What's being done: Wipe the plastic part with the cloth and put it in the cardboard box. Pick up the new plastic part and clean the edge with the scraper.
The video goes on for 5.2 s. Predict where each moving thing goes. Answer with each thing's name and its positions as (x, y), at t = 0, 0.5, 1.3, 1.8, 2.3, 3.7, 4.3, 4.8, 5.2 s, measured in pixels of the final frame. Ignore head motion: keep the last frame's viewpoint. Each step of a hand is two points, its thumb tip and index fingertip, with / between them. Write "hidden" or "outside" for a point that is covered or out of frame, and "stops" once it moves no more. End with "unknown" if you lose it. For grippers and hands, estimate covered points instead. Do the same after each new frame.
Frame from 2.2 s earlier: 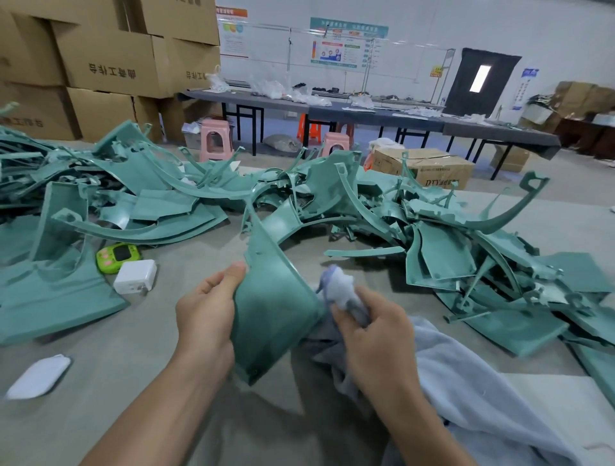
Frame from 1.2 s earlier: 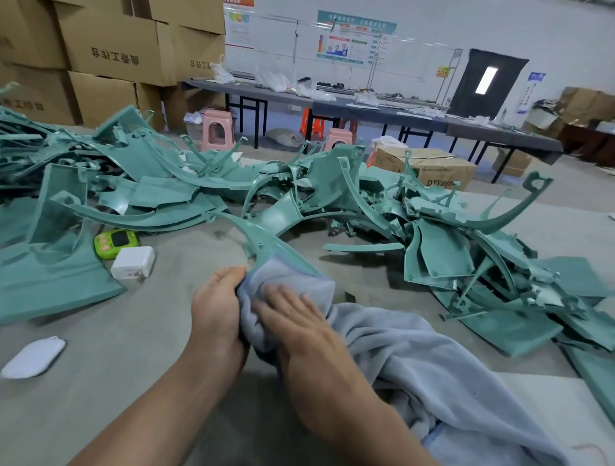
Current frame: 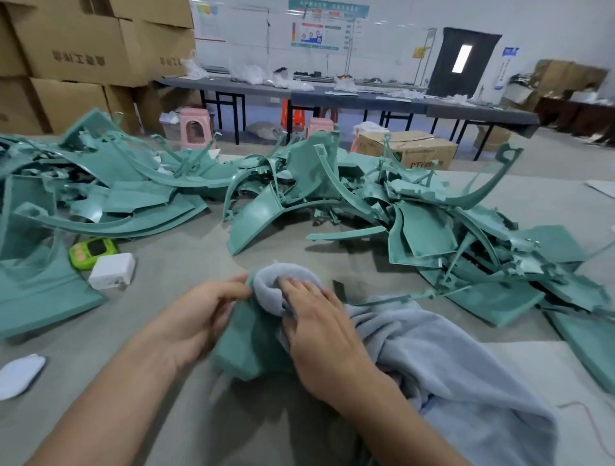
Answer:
green plastic part with long curved arm: (250, 336) (238, 302) (248, 284) (269, 290) (313, 274) hidden hidden hidden hidden
light blue-grey cloth: (437, 370) (430, 366) (440, 367) (418, 440) stops
left hand: (257, 297)/(269, 279) (237, 263)/(267, 272) (216, 250)/(235, 244) (233, 251)/(245, 273) (307, 279)/(315, 242) unknown
right hand: (285, 308)/(280, 267) (280, 330)/(259, 280) (312, 310)/(303, 294) (307, 293)/(316, 260) (351, 264)/(348, 248) unknown

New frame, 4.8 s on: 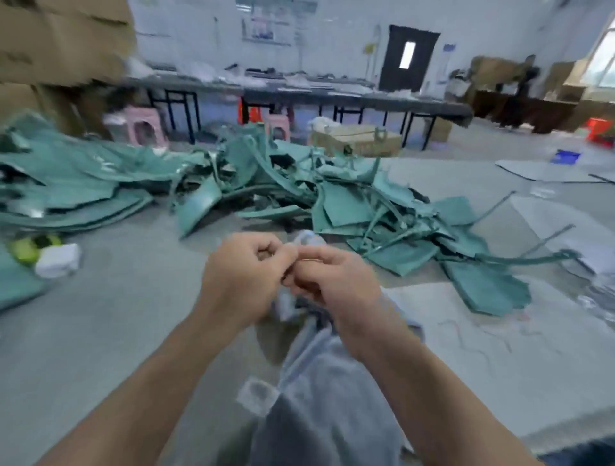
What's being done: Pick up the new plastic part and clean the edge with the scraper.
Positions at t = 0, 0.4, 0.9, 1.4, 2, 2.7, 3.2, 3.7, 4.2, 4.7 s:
light blue-grey cloth: (327, 384) (327, 384) (327, 384) (327, 384) (327, 384) (327, 384) (335, 338) (343, 289) (322, 264) (322, 264)
green plastic part with long curved arm: (245, 154) (245, 154) (245, 154) (247, 167) (240, 150) (203, 188) (250, 160) (171, 198) (181, 218) (222, 221)
yellow-handled scraper blade: hidden hidden hidden hidden hidden hidden hidden hidden (263, 246) (283, 271)
green plastic part with corner pegs: (198, 205) (198, 205) (198, 205) (184, 205) (138, 184) (143, 209) stops
left hand: (291, 247)/(289, 265) (192, 245)/(155, 219) (195, 254)/(178, 226) (195, 255)/(180, 228) (191, 259)/(181, 227) (194, 256)/(185, 226) (188, 233)/(197, 221) (195, 239)/(208, 260) (196, 244)/(208, 271) (220, 257)/(212, 285)
right hand: (295, 278)/(278, 266) (225, 228)/(219, 203) (231, 215)/(223, 218) (232, 219)/(224, 223) (266, 159)/(253, 153) (215, 177)/(198, 177) (268, 180)/(264, 174) (260, 281)/(255, 244) (247, 252)/(270, 275) (282, 266)/(293, 278)

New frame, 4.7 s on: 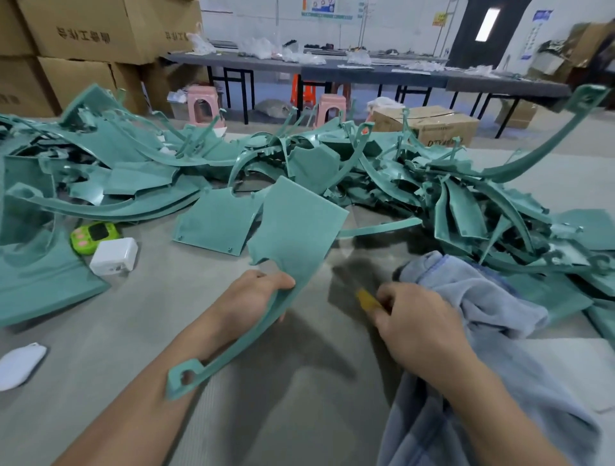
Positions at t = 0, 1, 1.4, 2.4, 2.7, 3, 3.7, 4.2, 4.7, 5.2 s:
green plastic part with long curved arm: (296, 231) (312, 267) (311, 262) (257, 219) (292, 242) (287, 240) (296, 244) (291, 246) (294, 252) (288, 251)
yellow-handled scraper blade: (367, 301) (377, 242) (362, 250) (369, 245) (406, 245) (453, 218) (381, 241) (358, 248) (371, 241) (369, 247)
left hand: (290, 275)/(281, 315) (297, 293)/(263, 333) (301, 291)/(271, 330) (311, 276)/(321, 286) (269, 256)/(224, 189) (263, 257)/(271, 246) (258, 271)/(279, 230) (257, 269)/(279, 234) (263, 275)/(287, 237) (264, 272)/(280, 237)
right hand: (366, 294)/(380, 312) (381, 258)/(378, 269) (364, 270)/(366, 287) (361, 269)/(349, 284) (404, 266)/(400, 281) (442, 238)/(431, 244) (387, 255)/(384, 279) (366, 266)/(370, 289) (377, 257)/(381, 286) (377, 262)/(376, 286)

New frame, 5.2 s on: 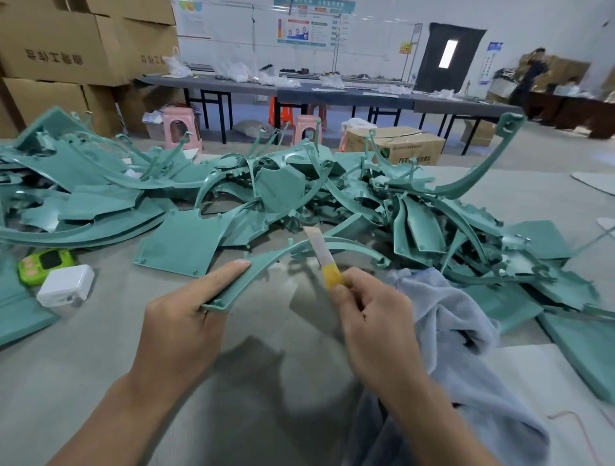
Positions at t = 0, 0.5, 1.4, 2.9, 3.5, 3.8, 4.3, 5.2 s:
green plastic part with long curved arm: (248, 274) (237, 309) (244, 324) (237, 324) (239, 331) (238, 330) (233, 309) (223, 299)
yellow-handled scraper blade: (328, 266) (331, 276) (382, 260) (307, 325) (305, 326) (305, 338) (321, 297) (296, 306)
left hand: (224, 295)/(239, 260) (228, 294)/(229, 288) (234, 311)/(240, 303) (233, 299)/(243, 302) (238, 305)/(247, 307) (235, 306)/(243, 308) (223, 289)/(230, 289) (213, 281)/(221, 284)
right hand: (335, 281)/(336, 304) (345, 289)/(340, 294) (405, 277)/(396, 299) (323, 325)/(307, 322) (318, 324)/(302, 316) (319, 333)/(302, 325) (334, 309)/(320, 309) (308, 320)/(297, 317)

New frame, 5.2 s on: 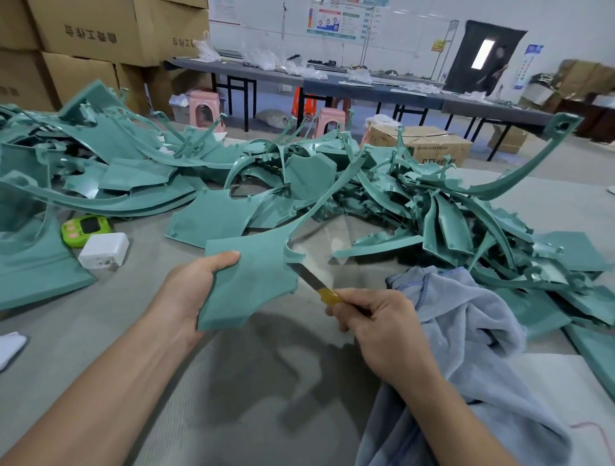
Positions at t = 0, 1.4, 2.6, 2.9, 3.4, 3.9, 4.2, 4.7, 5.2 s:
green plastic part with long curved arm: (250, 277) (259, 282) (261, 275) (263, 272) (259, 275) (302, 266) (324, 316) (265, 262) (276, 265)
yellow-handled scraper blade: (322, 289) (340, 277) (323, 275) (295, 305) (323, 278) (351, 260) (353, 264) (329, 271) (355, 262)
left hand: (242, 258)/(248, 262) (248, 262)/(253, 267) (246, 268)/(252, 271) (247, 267)/(250, 272) (243, 267)/(249, 272) (285, 276)/(288, 260) (297, 292)/(297, 269) (232, 251)/(232, 247) (245, 264)/(250, 263)
right hand: (332, 304)/(322, 300) (349, 291)/(343, 297) (326, 293)/(322, 308) (306, 316)/(308, 334) (330, 293)/(327, 297) (344, 278)/(335, 275) (352, 281)/(346, 280) (335, 291)/(325, 299) (357, 277)/(348, 297)

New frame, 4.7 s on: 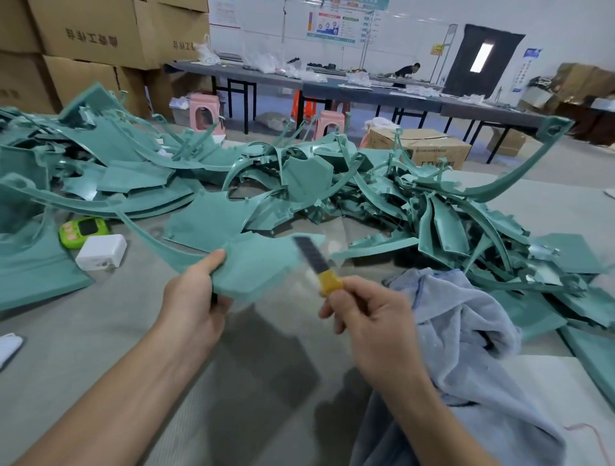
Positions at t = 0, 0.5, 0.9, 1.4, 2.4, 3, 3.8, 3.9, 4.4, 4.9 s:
green plastic part with long curved arm: (261, 263) (272, 267) (269, 257) (271, 259) (276, 259) (290, 317) (307, 302) (306, 308) (310, 303) (307, 297)
yellow-handled scraper blade: (324, 273) (350, 263) (332, 270) (294, 294) (331, 264) hidden hidden hidden hidden hidden
left hand: (228, 252)/(228, 249) (242, 266)/(247, 265) (246, 265)/(257, 262) (242, 261)/(243, 262) (251, 269)/(262, 266) (275, 267)/(281, 274) (274, 261)/(293, 251) (262, 253)/(288, 257) (277, 273)/(296, 252) (263, 279)/(296, 253)
right hand: (330, 292)/(320, 301) (353, 279)/(343, 298) (336, 284)/(332, 305) (302, 307)/(296, 320) (334, 279)/(324, 283) (320, 310)/(304, 302) (334, 304)/(324, 292) (335, 306)/(323, 294) (339, 303)/(326, 294) (345, 295)/(333, 279)

